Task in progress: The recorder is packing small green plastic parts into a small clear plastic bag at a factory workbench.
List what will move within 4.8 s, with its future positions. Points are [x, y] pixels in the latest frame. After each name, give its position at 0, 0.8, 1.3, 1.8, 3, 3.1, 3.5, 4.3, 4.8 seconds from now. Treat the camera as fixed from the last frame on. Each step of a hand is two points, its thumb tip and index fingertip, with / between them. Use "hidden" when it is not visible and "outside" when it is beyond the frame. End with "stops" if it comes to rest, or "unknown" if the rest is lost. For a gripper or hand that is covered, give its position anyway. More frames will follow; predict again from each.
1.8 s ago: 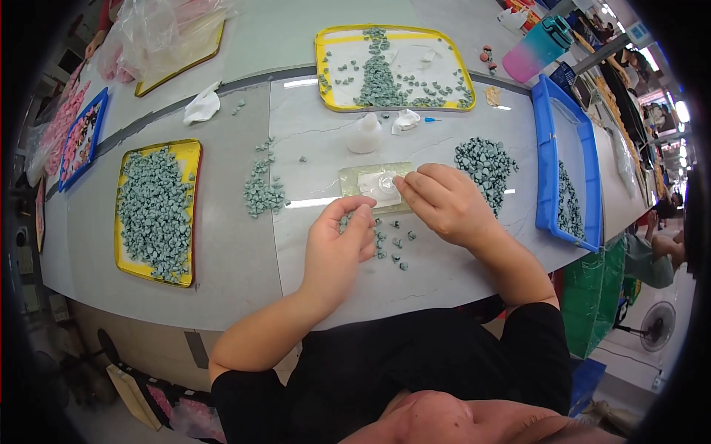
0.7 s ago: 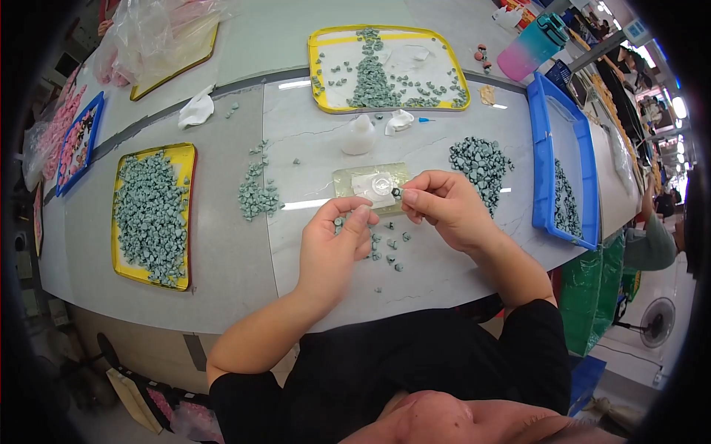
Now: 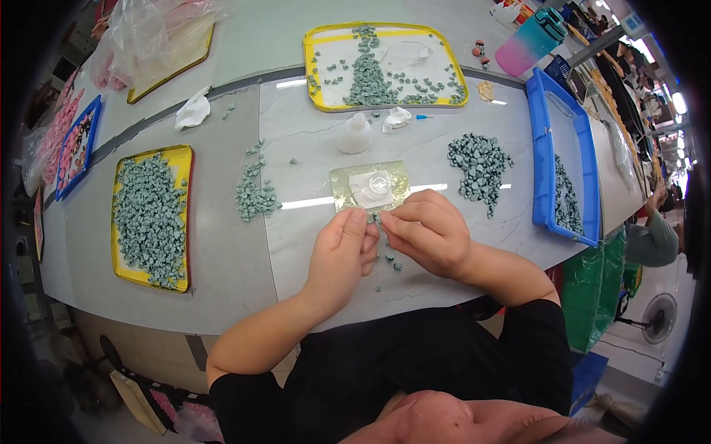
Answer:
left hand: [357, 208]/[371, 233] [358, 216]/[365, 234] [367, 217]/[376, 227] [371, 221]/[374, 229] [398, 276]/[393, 266] [409, 260]/[403, 255] [377, 202]/[381, 199] [357, 186]/[362, 179] [351, 194]/[354, 202]
right hand: [391, 228]/[390, 218] [386, 234]/[379, 226] [390, 222]/[382, 209] [391, 222]/[381, 209] [481, 182]/[477, 175] [478, 189]/[475, 184] [450, 200]/[450, 194] [443, 197]/[432, 183] [411, 201]/[395, 176]

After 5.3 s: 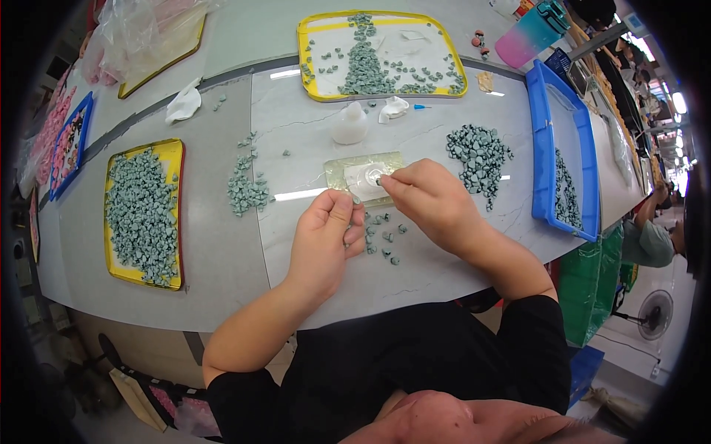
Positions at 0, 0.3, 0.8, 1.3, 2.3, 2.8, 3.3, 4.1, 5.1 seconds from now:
black smartphone: [578, 77] [578, 77] [578, 77] [578, 77] [578, 77] [578, 77] [578, 77] [583, 82] [604, 68]
small hollow green plastic part: [379, 181] [380, 195] [374, 208] [366, 218] [552, 261] [570, 264] [527, 244] [462, 160] [459, 167]
left hand: [346, 194]/[353, 206] [352, 200]/[359, 214] [352, 199]/[351, 235] [353, 203]/[357, 241] [526, 238]/[521, 274] [539, 247]/[517, 268] [536, 224]/[516, 247] [447, 134]/[454, 159] [462, 159]/[451, 177]
right hand: [402, 200]/[388, 181] [392, 201]/[388, 197] [387, 217]/[384, 204] [385, 230]/[379, 217] [566, 292]/[585, 280] [607, 295]/[597, 274] [662, 192]/[672, 171] [607, 82]/[624, 105] [620, 77]/[645, 88]

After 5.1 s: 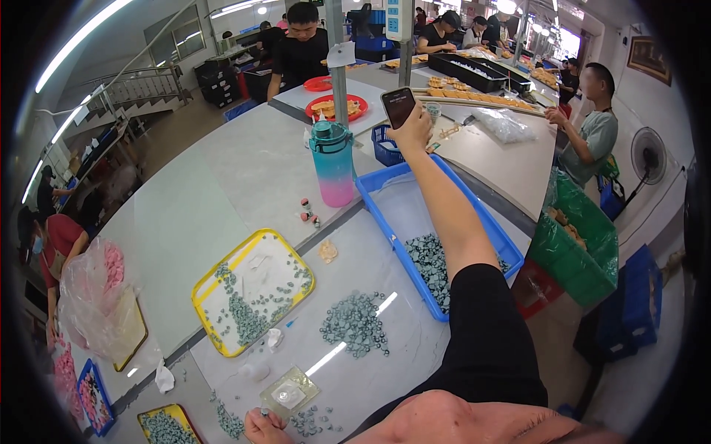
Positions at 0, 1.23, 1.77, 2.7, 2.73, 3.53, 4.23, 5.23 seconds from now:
black smartphone: [400, 109] [404, 134] stops
small hollow green plastic part: [264, 412] [262, 406] [265, 426] outside outside hidden hidden hidden
left hand: [260, 411]/[265, 417] [243, 405]/[255, 413] [245, 432]/outside outside outside outside outside outside
right hand: [391, 132]/[420, 101] [392, 136]/[413, 132] [390, 205]/[386, 176] outside outside [271, 429]/[261, 424] [298, 416]/[297, 411] [302, 420]/[300, 415]

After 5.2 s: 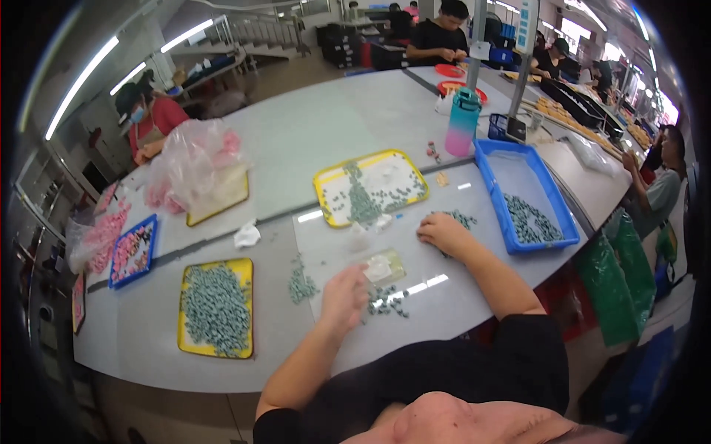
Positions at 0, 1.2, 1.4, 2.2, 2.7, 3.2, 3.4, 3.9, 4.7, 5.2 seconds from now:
small hollow green plastic part: hidden hidden hidden [361, 244] [355, 249] [354, 248] [355, 251] [354, 256] [352, 260] [352, 263]
left hand: [356, 267]/[363, 264] [346, 280]/[358, 259] [341, 268]/[343, 253] [339, 257]/[341, 258] [338, 258]/[344, 267] [343, 258]/[347, 267] [344, 257]/[348, 269] [343, 257]/[345, 271] [345, 259]/[351, 267] [346, 263]/[350, 270]
right hand: [422, 239]/[422, 234] [394, 245]/[384, 239] [392, 245]/[380, 239] [371, 250]/[364, 241] [368, 255]/[358, 247] [363, 254]/[357, 247] [359, 251]/[359, 252] [358, 256]/[359, 257] [361, 265]/[354, 257] [359, 268]/[352, 260]

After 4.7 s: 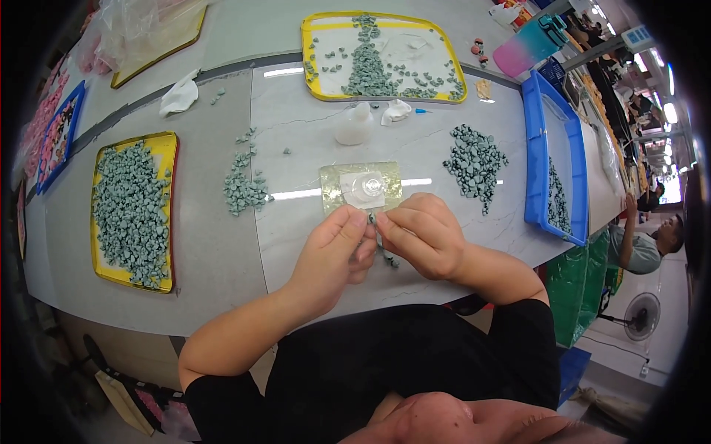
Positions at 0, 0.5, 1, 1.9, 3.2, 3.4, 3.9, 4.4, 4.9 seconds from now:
small hollow green plastic part: [372, 219] [372, 225] [388, 226] hidden hidden hidden hidden hidden hidden
small hollow green plastic part: hidden hidden hidden hidden hidden hidden [400, 183] [386, 189] [393, 192]
left hand: [358, 212]/[368, 234] [362, 227]/[364, 240] [379, 228]/[383, 242] [391, 242]/[390, 257] [407, 231]/[412, 232] [393, 228]/[394, 226] [363, 217]/[379, 211] [352, 206]/[361, 193] [364, 215]/[370, 205]
right hand: [387, 232]/[384, 220] [381, 234]/[377, 224] [396, 232]/[395, 223] [486, 148]/[477, 127] [425, 244]/[422, 227] [411, 242]/[411, 228] [421, 203]/[412, 189] [406, 208]/[399, 195] [402, 196]/[401, 191]

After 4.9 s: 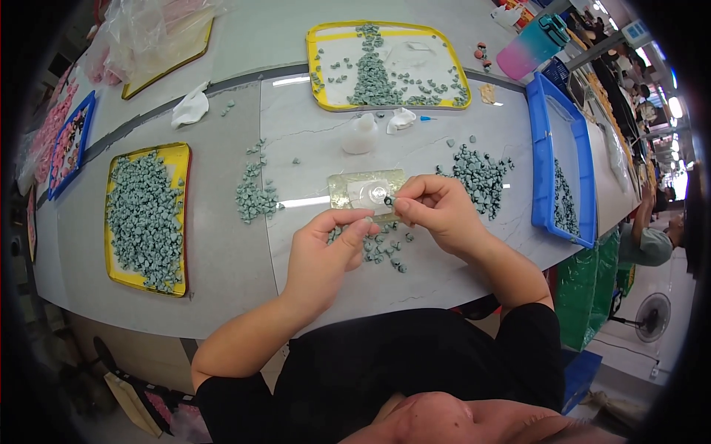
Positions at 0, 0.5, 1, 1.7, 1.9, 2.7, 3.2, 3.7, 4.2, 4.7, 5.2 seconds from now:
small hollow green plastic part: [389, 201] [386, 207] [374, 228] hidden hidden hidden hidden hidden hidden hidden hidden
small hollow green plastic part: hidden hidden hidden hidden hidden hidden [379, 223] [386, 185] [379, 195] [396, 192] [400, 193]
left hand: [361, 223]/[367, 214] [353, 214]/[361, 219] [360, 219]/[366, 243] [364, 234]/[363, 254] [371, 241]/[372, 247] [345, 216]/[363, 213] [367, 227]/[381, 234] [361, 225]/[369, 224] [356, 226]/[368, 222] [352, 220]/[365, 217] [359, 218]/[370, 214]
right hand: [397, 205]/[397, 200] [394, 214]/[397, 209] [388, 243]/[386, 228] [406, 223]/[400, 210] [445, 172]/[442, 161] [443, 171]/[437, 162] [396, 233]/[391, 219] [409, 206]/[394, 184] [400, 214]/[388, 196] [406, 198]/[404, 194] [411, 194]/[407, 199]

